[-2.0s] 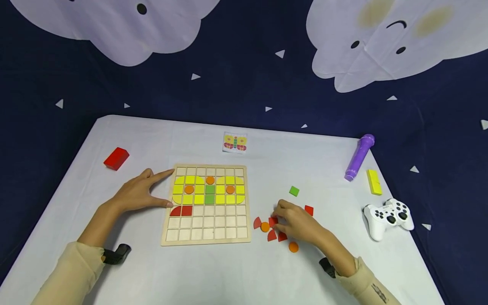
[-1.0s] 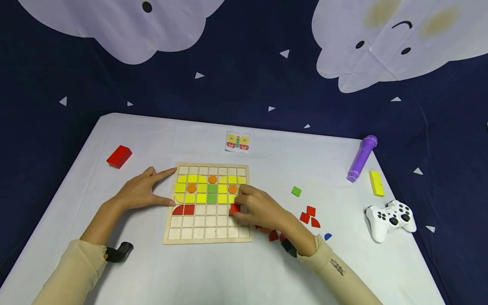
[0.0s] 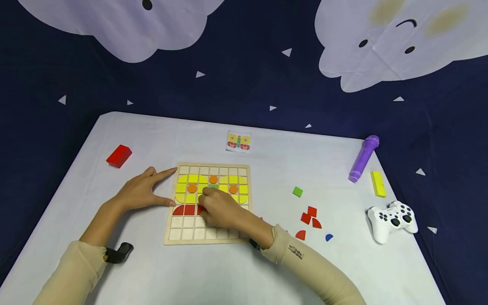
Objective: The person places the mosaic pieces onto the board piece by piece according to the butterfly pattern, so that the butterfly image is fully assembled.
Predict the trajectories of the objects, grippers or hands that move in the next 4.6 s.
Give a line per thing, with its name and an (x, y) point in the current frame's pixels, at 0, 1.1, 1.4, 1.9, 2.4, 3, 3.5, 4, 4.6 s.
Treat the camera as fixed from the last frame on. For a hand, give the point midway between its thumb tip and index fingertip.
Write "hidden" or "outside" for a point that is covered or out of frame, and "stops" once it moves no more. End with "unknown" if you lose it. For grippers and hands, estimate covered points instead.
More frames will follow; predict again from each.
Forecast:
green square tile: (297, 191) (297, 191) (298, 192) (297, 193) (278, 194) (232, 205) (213, 210) stops
right hand: (203, 211) (263, 199) (292, 193) (301, 196) (282, 197) (236, 208) (218, 212) (218, 211) (255, 210)

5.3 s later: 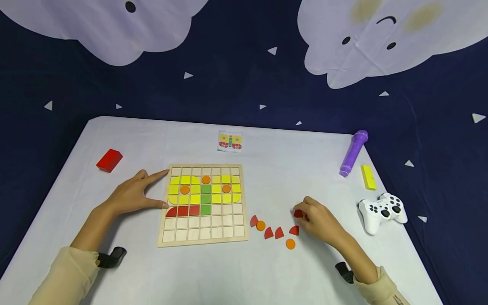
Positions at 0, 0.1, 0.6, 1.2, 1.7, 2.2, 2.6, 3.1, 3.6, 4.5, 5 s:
red square tile: (298, 214) (299, 215) (299, 213) (272, 207) (231, 210) (216, 209) stops
red square tile: (305, 207) (305, 207) (305, 207) (305, 207) (305, 207) (305, 207) (305, 207) (305, 207) (305, 206) (300, 205) (266, 202)
right hand: (297, 216) (300, 216) (298, 216) (273, 211) (233, 212) (217, 210) (217, 212) (262, 208) (304, 208) (301, 208) (267, 206)

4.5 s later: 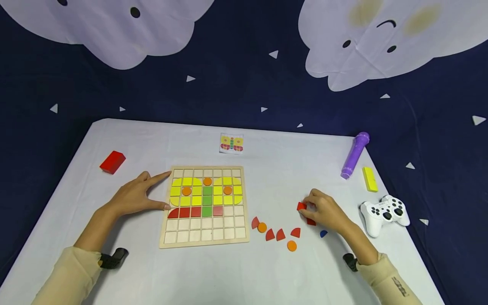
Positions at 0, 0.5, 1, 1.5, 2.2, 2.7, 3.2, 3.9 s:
red square tile: (301, 207) (267, 204) (234, 210) (228, 210) stops
red quarter-circle tile: (310, 222) (310, 222) (310, 222) (310, 222) (310, 222) (310, 222) (311, 220) (277, 212)
right hand: (302, 209) (269, 207) (235, 213) (228, 212) (253, 212) (300, 219) (311, 223) (278, 215)

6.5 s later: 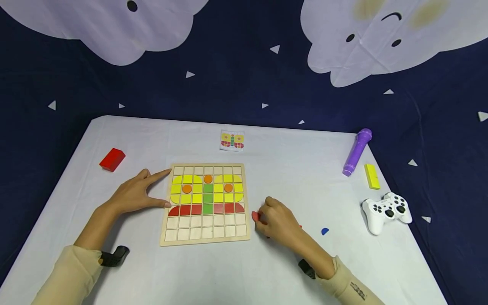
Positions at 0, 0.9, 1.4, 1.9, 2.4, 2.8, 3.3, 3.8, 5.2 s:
red quarter-circle tile: (255, 216) (190, 221) (171, 223) stops
orange round tile: (263, 226) (263, 226) (263, 226) (263, 226) (263, 226) (263, 225) (263, 224) (245, 218) (182, 221)
right hand: (260, 220) (199, 225) (179, 223) (175, 221) (216, 225) (258, 222) (265, 229) (248, 220) (184, 222)

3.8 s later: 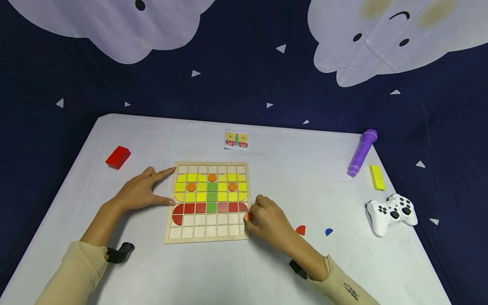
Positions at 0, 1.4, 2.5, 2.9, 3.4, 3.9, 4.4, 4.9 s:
orange round tile: (249, 217) (186, 219) stops
right hand: (252, 219) (188, 220) (271, 236) (274, 238) (275, 237) (278, 235) (270, 236) (270, 235)

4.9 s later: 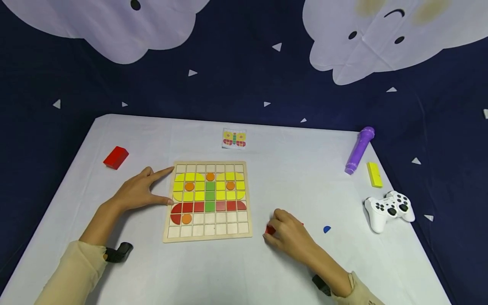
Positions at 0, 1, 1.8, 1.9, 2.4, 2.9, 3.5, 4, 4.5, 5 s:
red quarter-circle tile: (270, 230) (201, 217) stops
blue semicircle tile: (326, 229) (326, 229) (326, 229) (326, 229) (326, 229) (327, 227) (327, 225) (316, 220) (269, 214) (223, 218)
right hand: (268, 234) (203, 220) (197, 219) (197, 218) (250, 218) (313, 228) (328, 230) (319, 224) (272, 218) (230, 219)

